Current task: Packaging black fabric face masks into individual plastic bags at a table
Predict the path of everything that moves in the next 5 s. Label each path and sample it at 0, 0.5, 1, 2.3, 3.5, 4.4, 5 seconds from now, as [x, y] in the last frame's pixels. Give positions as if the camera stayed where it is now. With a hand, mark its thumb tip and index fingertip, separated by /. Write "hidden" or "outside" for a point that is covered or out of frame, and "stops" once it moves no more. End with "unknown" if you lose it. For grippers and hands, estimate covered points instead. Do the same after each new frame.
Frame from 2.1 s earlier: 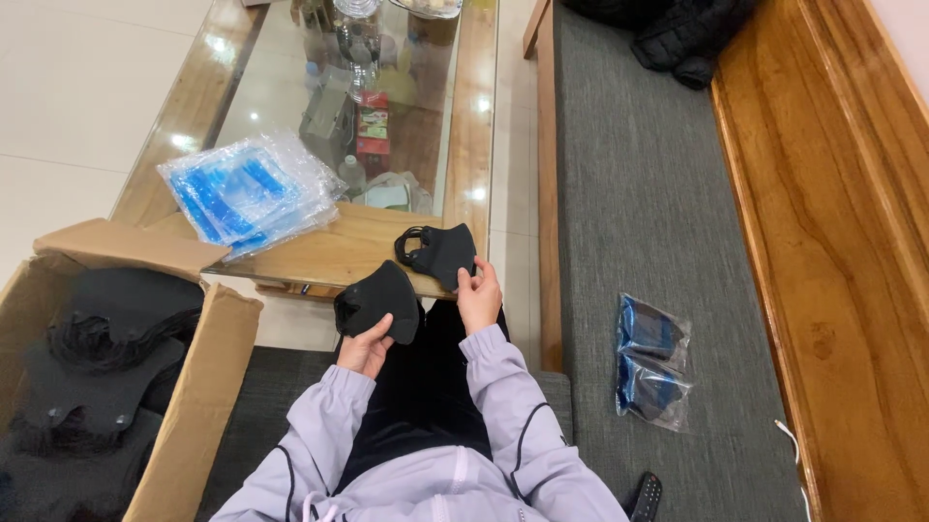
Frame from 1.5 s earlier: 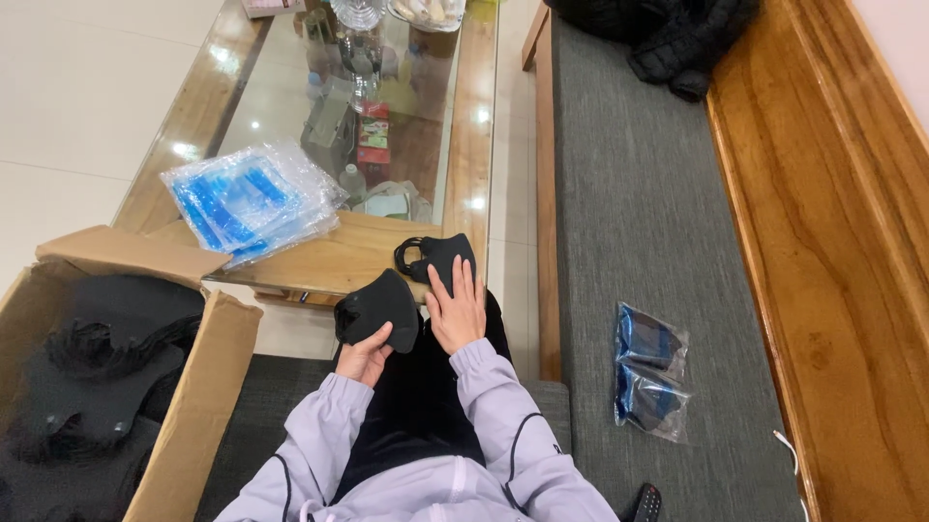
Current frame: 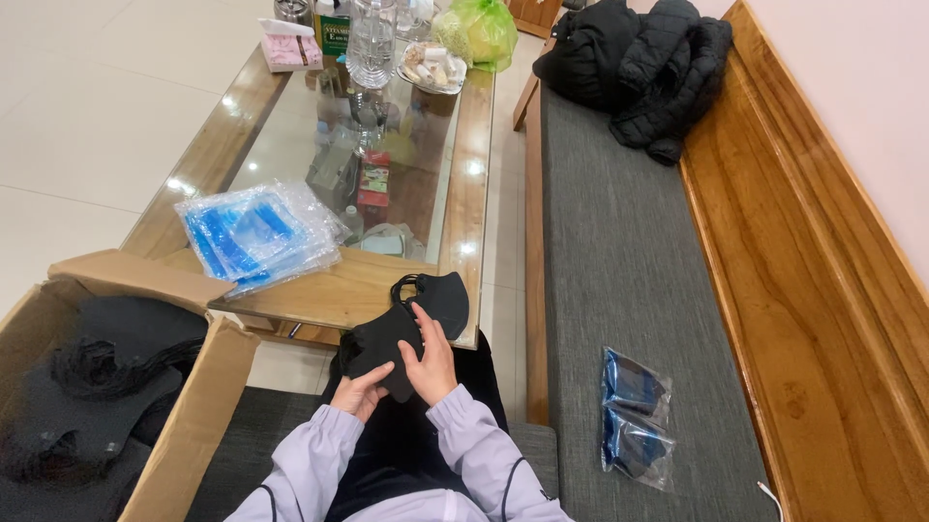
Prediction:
black fabric face mask: hidden hidden [386, 334] [440, 298] stops
left hand: [392, 366]/[389, 347] [397, 372]/[390, 351] [392, 360]/[374, 337] [385, 360]/[369, 338] [391, 361]/[379, 339] [398, 362]/[383, 341] [406, 373]/[392, 347]
right hand: [403, 340]/[412, 303] [404, 333]/[402, 317] [393, 352]/[395, 341] [453, 321]/[465, 312] [438, 328]/[437, 305] [424, 328]/[429, 305] [413, 335]/[425, 303]

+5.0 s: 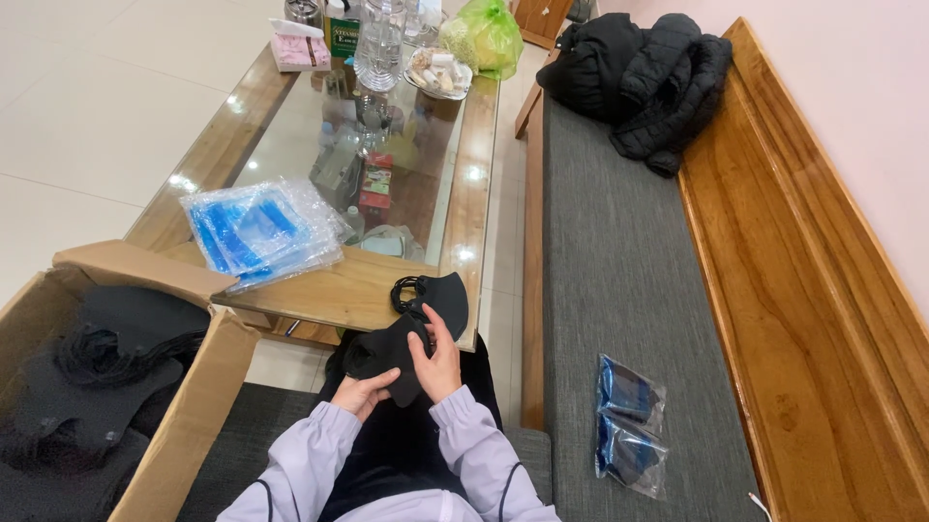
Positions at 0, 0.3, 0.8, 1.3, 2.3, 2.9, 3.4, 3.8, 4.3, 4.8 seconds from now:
stack of black face masks: [383, 357] [386, 361] [382, 362] [364, 349] [378, 351] [378, 351] [384, 353] [384, 352] [384, 356] [387, 359]
black fabric face mask: hidden hidden hidden [383, 331] [438, 303] stops
left hand: [403, 372]/[389, 346] [408, 374]/[394, 349] [407, 374]/[394, 349] [389, 359]/[374, 340] [392, 368]/[378, 344] [389, 365]/[377, 343] [393, 363]/[383, 344] [395, 361]/[381, 342] [404, 365]/[382, 344] [408, 373]/[389, 348]
right hand: [412, 334]/[424, 303] [411, 332]/[409, 311] [407, 335]/[401, 326] [394, 356]/[396, 340] [450, 320]/[459, 314] [448, 327]/[461, 314] [451, 325]/[462, 312] [429, 330]/[431, 316] [406, 345]/[416, 310] [411, 345]/[415, 316]

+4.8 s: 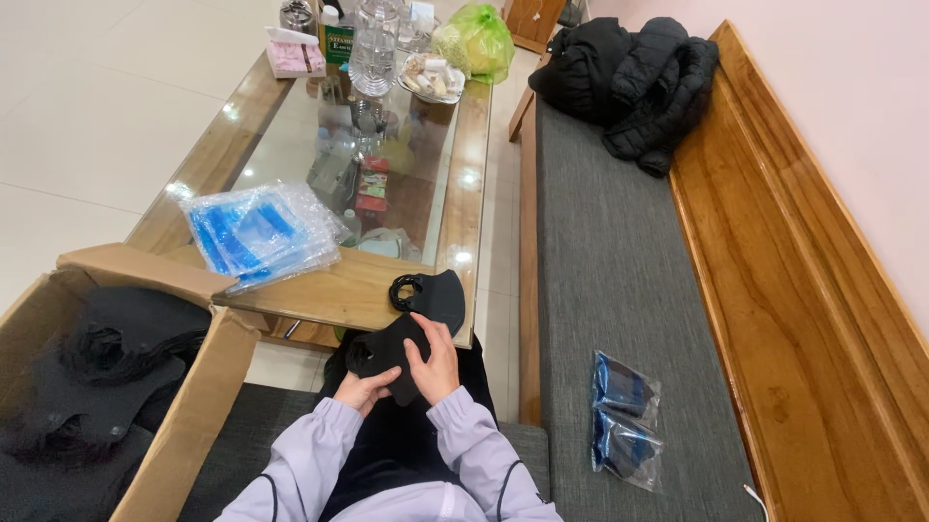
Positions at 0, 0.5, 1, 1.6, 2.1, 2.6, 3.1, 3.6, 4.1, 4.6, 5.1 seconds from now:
stack of black face masks: [385, 355] [377, 356] [363, 345] [375, 355] [375, 348] [376, 346] [376, 348] [378, 347] [380, 348] [385, 355] [377, 355]
black fabric face mask: hidden hidden [380, 330] [409, 309] [440, 300] stops
left hand: [406, 369]/[386, 346] [403, 367]/[385, 344] [393, 358]/[372, 338] [391, 364]/[374, 341] [388, 364]/[373, 342] [390, 362]/[375, 340] [390, 363]/[375, 340] [390, 364]/[378, 343] [391, 365]/[377, 341] [401, 370]/[386, 344] [401, 370]/[385, 345]
right hand: [408, 340]/[411, 311] [401, 344]/[403, 333] [398, 355]/[397, 340] [429, 326]/[431, 319] [453, 319]/[463, 310] [441, 315]/[457, 285] [423, 323]/[421, 299] [424, 325]/[421, 300] [421, 322]/[423, 292] [409, 334]/[412, 313] [403, 340]/[400, 325]

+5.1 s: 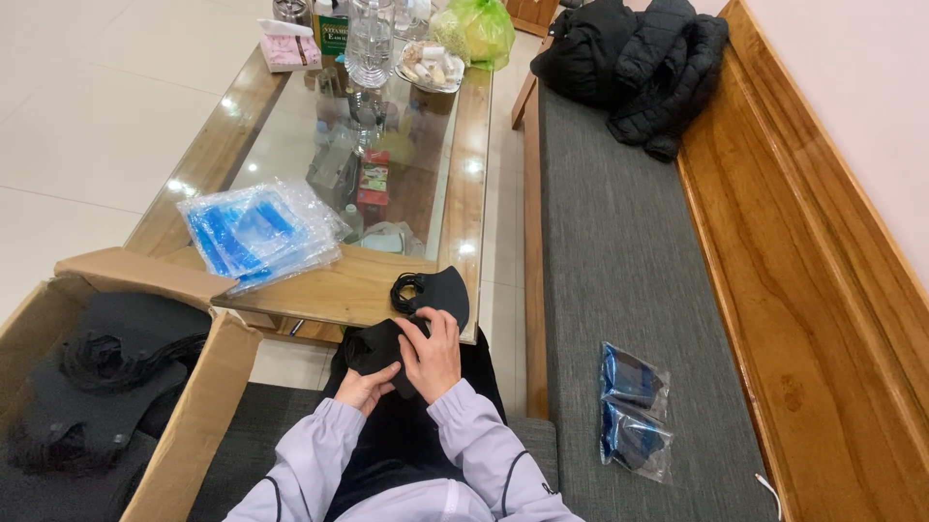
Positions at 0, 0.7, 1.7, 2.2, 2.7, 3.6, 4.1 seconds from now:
black fabric face mask: hidden [387, 326] [440, 297] stops
left hand: [403, 365]/[387, 340] [397, 354]/[377, 335] [385, 358]/[372, 341] [387, 356]/[375, 336] [391, 359]/[378, 336] stops
right hand: [402, 336]/[398, 320] [403, 350]/[399, 338] [457, 316]/[467, 306] [454, 316]/[465, 288] [446, 322]/[446, 301] [447, 323]/[445, 302] [409, 330]/[418, 299]

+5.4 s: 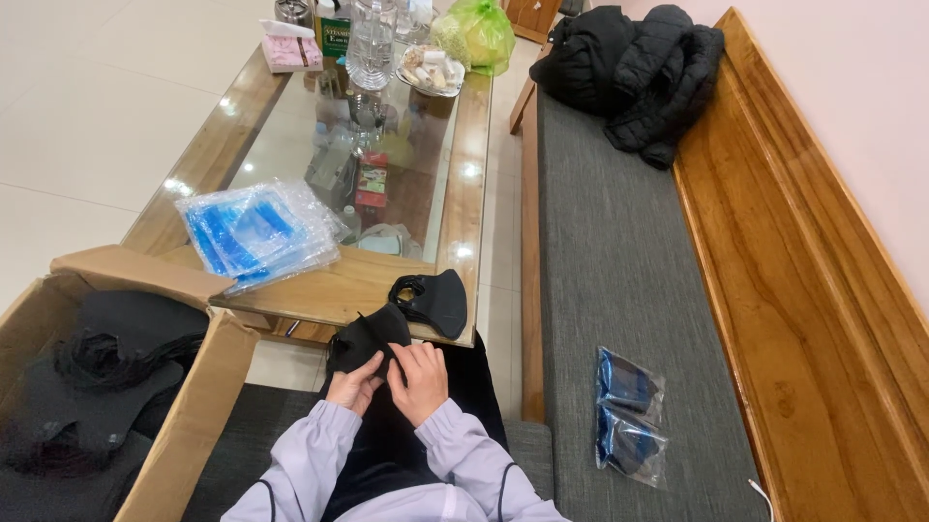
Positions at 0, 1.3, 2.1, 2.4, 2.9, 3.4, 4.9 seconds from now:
stack of black face masks: [364, 345] [367, 343] [373, 344] [372, 346] [374, 347] [379, 352] [379, 360]
black fabric face mask: [382, 329] [437, 299] stops
left hand: [383, 355]/[371, 337] [381, 356]/[366, 336] [385, 361]/[373, 340] [387, 362]/[373, 339] [384, 363]/[380, 346] [387, 365]/[383, 346] [397, 371]/[390, 348]
right hand: [392, 359]/[388, 346] [453, 317]/[465, 307] [452, 318]/[456, 302] [451, 318]/[455, 301] [451, 319]/[453, 302] [455, 318]/[458, 303] [402, 340]/[406, 343]

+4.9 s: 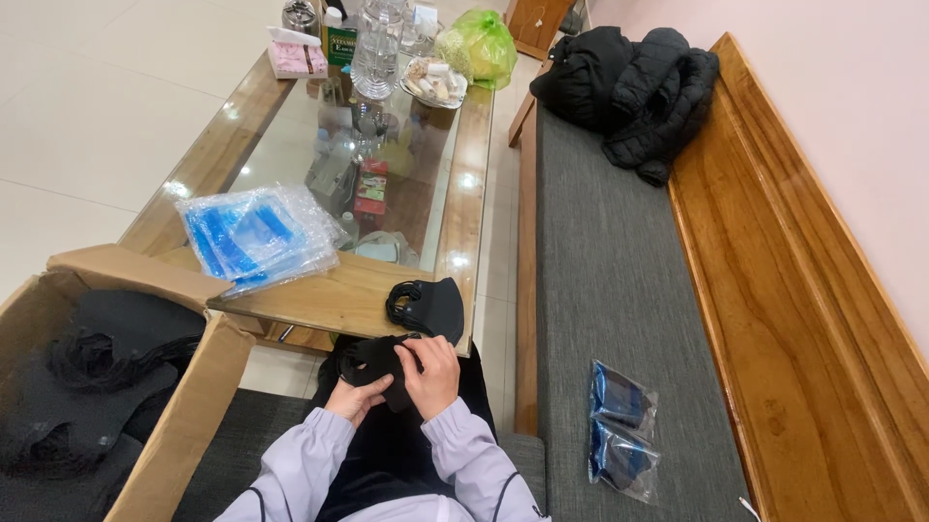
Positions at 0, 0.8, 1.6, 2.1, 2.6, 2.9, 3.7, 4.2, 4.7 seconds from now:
stack of black face masks: [374, 365] [358, 357] [365, 354] [367, 353] [368, 353] [369, 353] [371, 358] [379, 368] [377, 369]
black fabric face mask: hidden [380, 340] [434, 306] stops
left hand: [392, 378]/[386, 354] [388, 371]/[372, 350] [378, 370]/[361, 346] [378, 368]/[362, 344] [381, 370]/[365, 346] [382, 371]/[366, 347] [384, 369]/[370, 347] [397, 378]/[382, 353] [400, 379]/[386, 356]
right hand: [399, 346]/[403, 349] [394, 362]/[390, 354] [448, 328]/[458, 318] [449, 332]/[468, 315] [446, 333]/[467, 316] [447, 333]/[458, 313] [450, 329]/[459, 310] [412, 335]/[411, 313] [404, 348]/[406, 322]

